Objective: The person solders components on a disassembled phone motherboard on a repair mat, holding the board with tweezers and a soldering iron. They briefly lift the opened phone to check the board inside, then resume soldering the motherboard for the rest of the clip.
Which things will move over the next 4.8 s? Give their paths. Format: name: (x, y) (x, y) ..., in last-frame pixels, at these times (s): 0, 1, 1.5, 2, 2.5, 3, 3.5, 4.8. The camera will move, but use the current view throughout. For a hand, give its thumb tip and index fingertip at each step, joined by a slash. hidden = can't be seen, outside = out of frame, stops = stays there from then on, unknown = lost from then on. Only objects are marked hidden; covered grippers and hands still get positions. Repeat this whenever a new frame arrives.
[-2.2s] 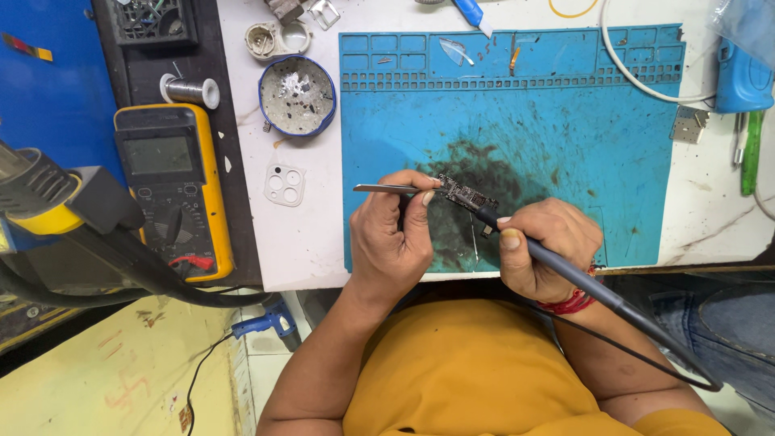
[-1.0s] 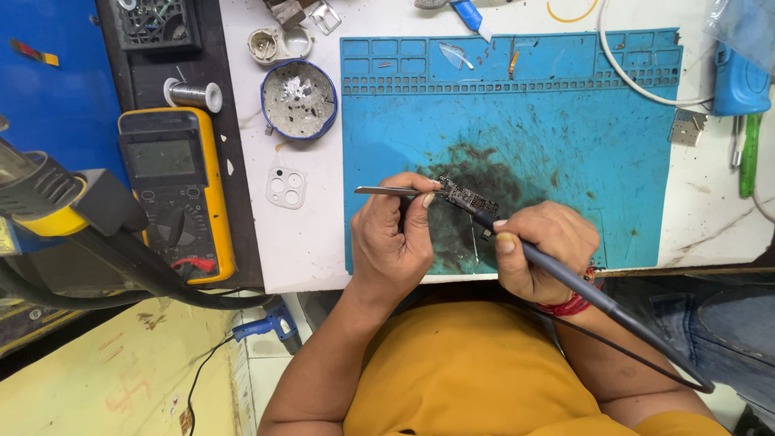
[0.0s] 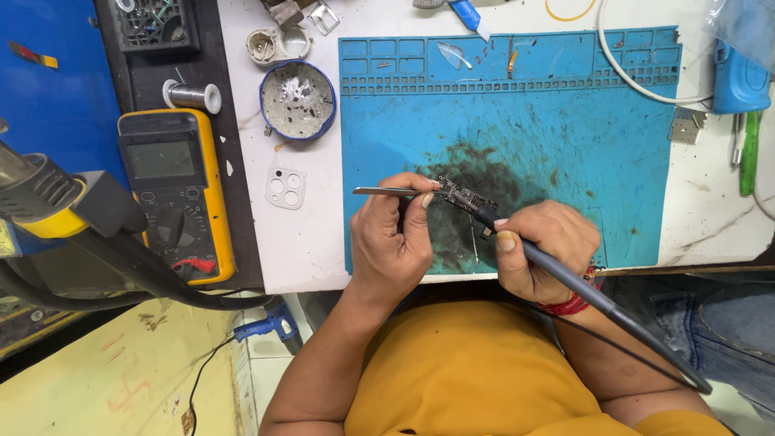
dark grey soldering iron: (555, 269) (559, 266) (506, 231) (563, 250) (560, 254) (551, 250) (518, 233) (514, 235)
metal tweezers: (394, 191) (393, 191) (399, 189) (399, 190) (407, 190) (400, 186) (228, 135) (240, 121)
left hand: (422, 191)/(425, 183) (423, 191)/(426, 183) (423, 189)/(428, 179) (430, 188)/(431, 182) (431, 189)/(434, 183) (427, 186)/(429, 178) (271, 127)/(255, 112) (276, 103)/(260, 96)
right hand: (502, 225)/(510, 224) (506, 219)/(512, 222) (480, 203)/(482, 188) (507, 214)/(518, 201) (501, 211)/(510, 210) (499, 206)/(503, 203) (484, 202)/(497, 182) (476, 203)/(491, 184)

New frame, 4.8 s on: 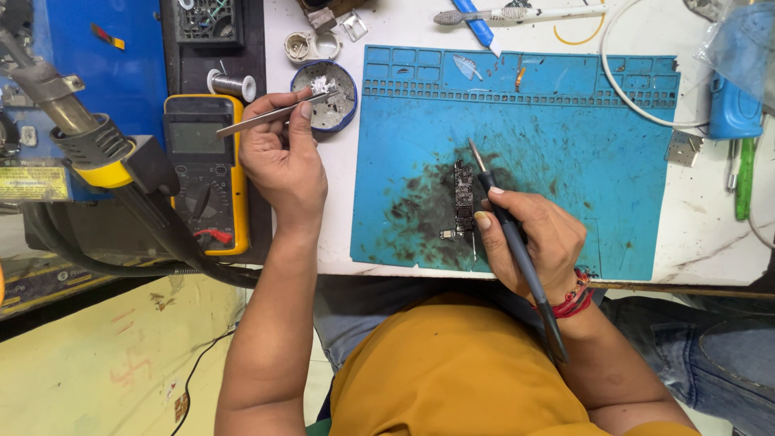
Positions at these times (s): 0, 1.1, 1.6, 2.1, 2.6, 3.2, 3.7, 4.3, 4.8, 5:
dark grey soldering iron: (515, 242) (566, 256) (564, 256) (560, 254) (557, 255) stops
metal tweezers: (270, 116) (397, 189) (407, 193) stops
left hand: (304, 104)/(291, 96) (432, 190)/(428, 183) (436, 194)/(434, 188) stops
right hand: (480, 210)/(496, 192) (523, 218)/(524, 214) (519, 219)/(525, 219) (517, 213)/(522, 216) (512, 216)/(515, 221) stops

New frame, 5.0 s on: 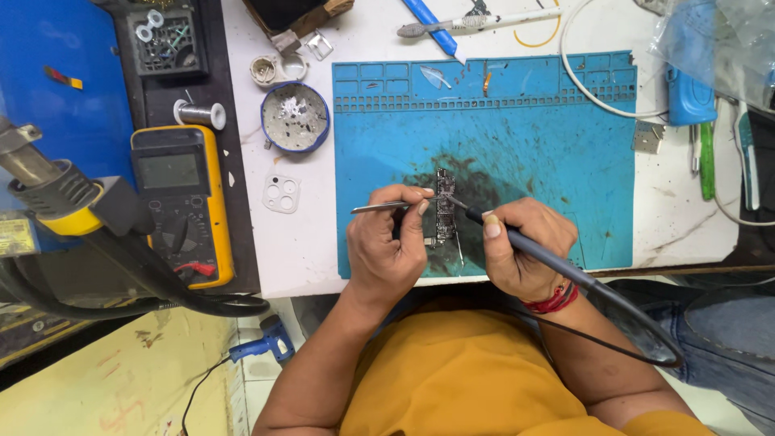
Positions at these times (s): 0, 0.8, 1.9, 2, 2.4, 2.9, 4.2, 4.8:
dark grey soldering iron: (536, 251) (534, 251) (532, 257) (532, 257) (533, 256) (518, 249) (530, 254) (531, 251)
right hand: (492, 215)/(496, 221) (490, 215)/(495, 220) (488, 219)/(493, 224) (489, 218)/(493, 225) (487, 220)/(492, 224) (481, 213)/(482, 196) (488, 222)/(492, 222) (487, 215)/(491, 219)

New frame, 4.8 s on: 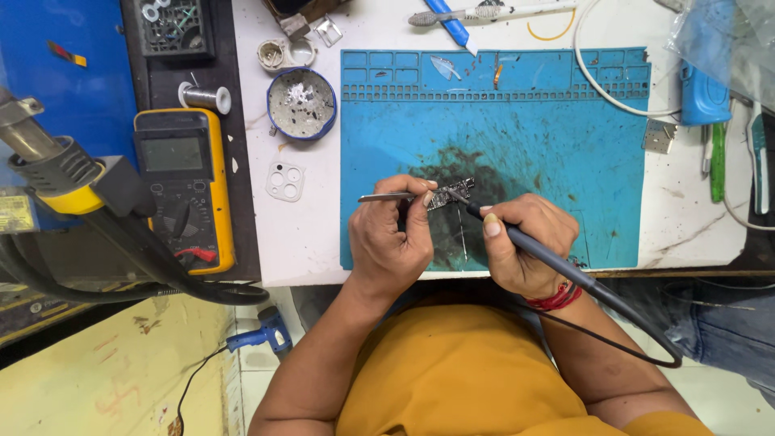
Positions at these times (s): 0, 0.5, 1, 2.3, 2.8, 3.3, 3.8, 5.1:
dark grey soldering iron: (535, 248) (534, 250) (545, 256) (536, 252) (535, 254) (536, 257) (533, 253) (522, 258)

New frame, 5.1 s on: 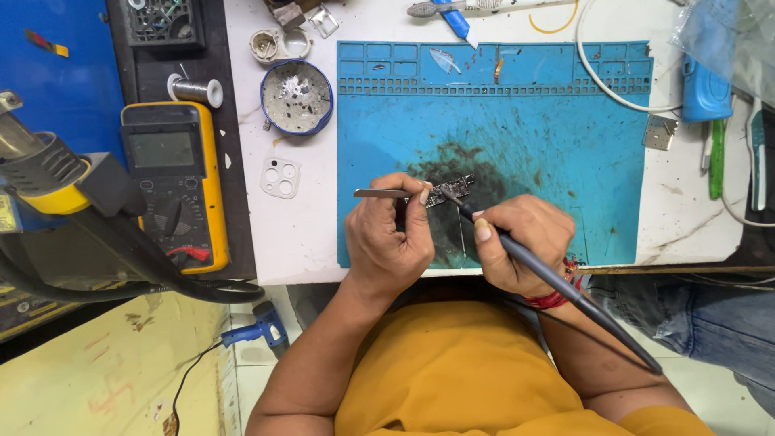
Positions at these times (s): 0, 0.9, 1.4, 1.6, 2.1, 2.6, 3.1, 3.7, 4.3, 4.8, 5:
metal tweezers: (392, 194) (375, 185) (379, 183) (375, 184) (376, 183) (377, 183) (378, 184) (381, 184) (381, 184) (372, 181) (374, 181)
left hand: (421, 189)/(415, 186) (412, 182)/(405, 179) stops
right hand: (484, 213)/(490, 216) (477, 210)/(494, 194) (476, 219)/(484, 218) (475, 219)/(482, 220) (473, 224)/(479, 222) (473, 222)/(478, 222) (472, 227)/(478, 225) (470, 216)/(478, 218) (473, 213)/(479, 218) (479, 221)/(486, 224) (474, 218)/(480, 221)

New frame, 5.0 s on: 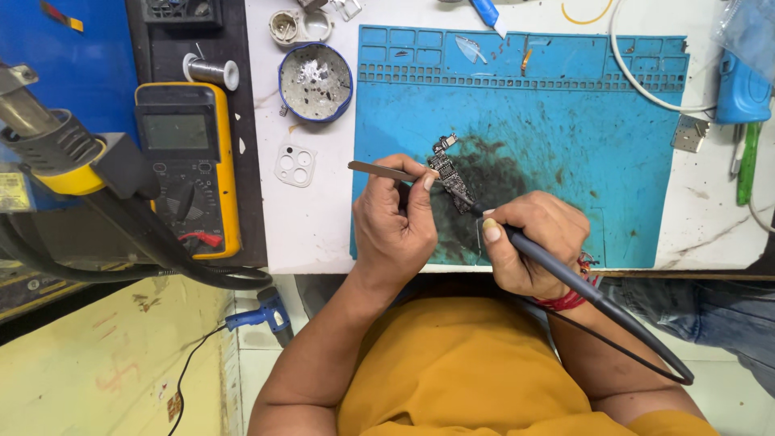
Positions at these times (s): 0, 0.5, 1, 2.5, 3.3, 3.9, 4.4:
dark grey soldering iron: (536, 253) (537, 255) (483, 219) (535, 229) (527, 212) (550, 227) (543, 235)
metal tweezers: (389, 172) (390, 174) (362, 209) (391, 157) stops
phone motherboard: (452, 180) (452, 182) (445, 175) (458, 163) stops
left hand: (428, 174)/(419, 169) (429, 173)/(418, 167) (395, 203)/(388, 191) (428, 157)/(420, 152) (427, 157)/(419, 147) (431, 158)/(422, 150) (430, 159)/(424, 151)
right hand: (490, 214)/(496, 217) (490, 218)/(495, 221) (456, 207)/(470, 178) (492, 198)/(496, 195) (493, 174)/(496, 158) (503, 194)/(517, 181) (490, 196)/(497, 195)

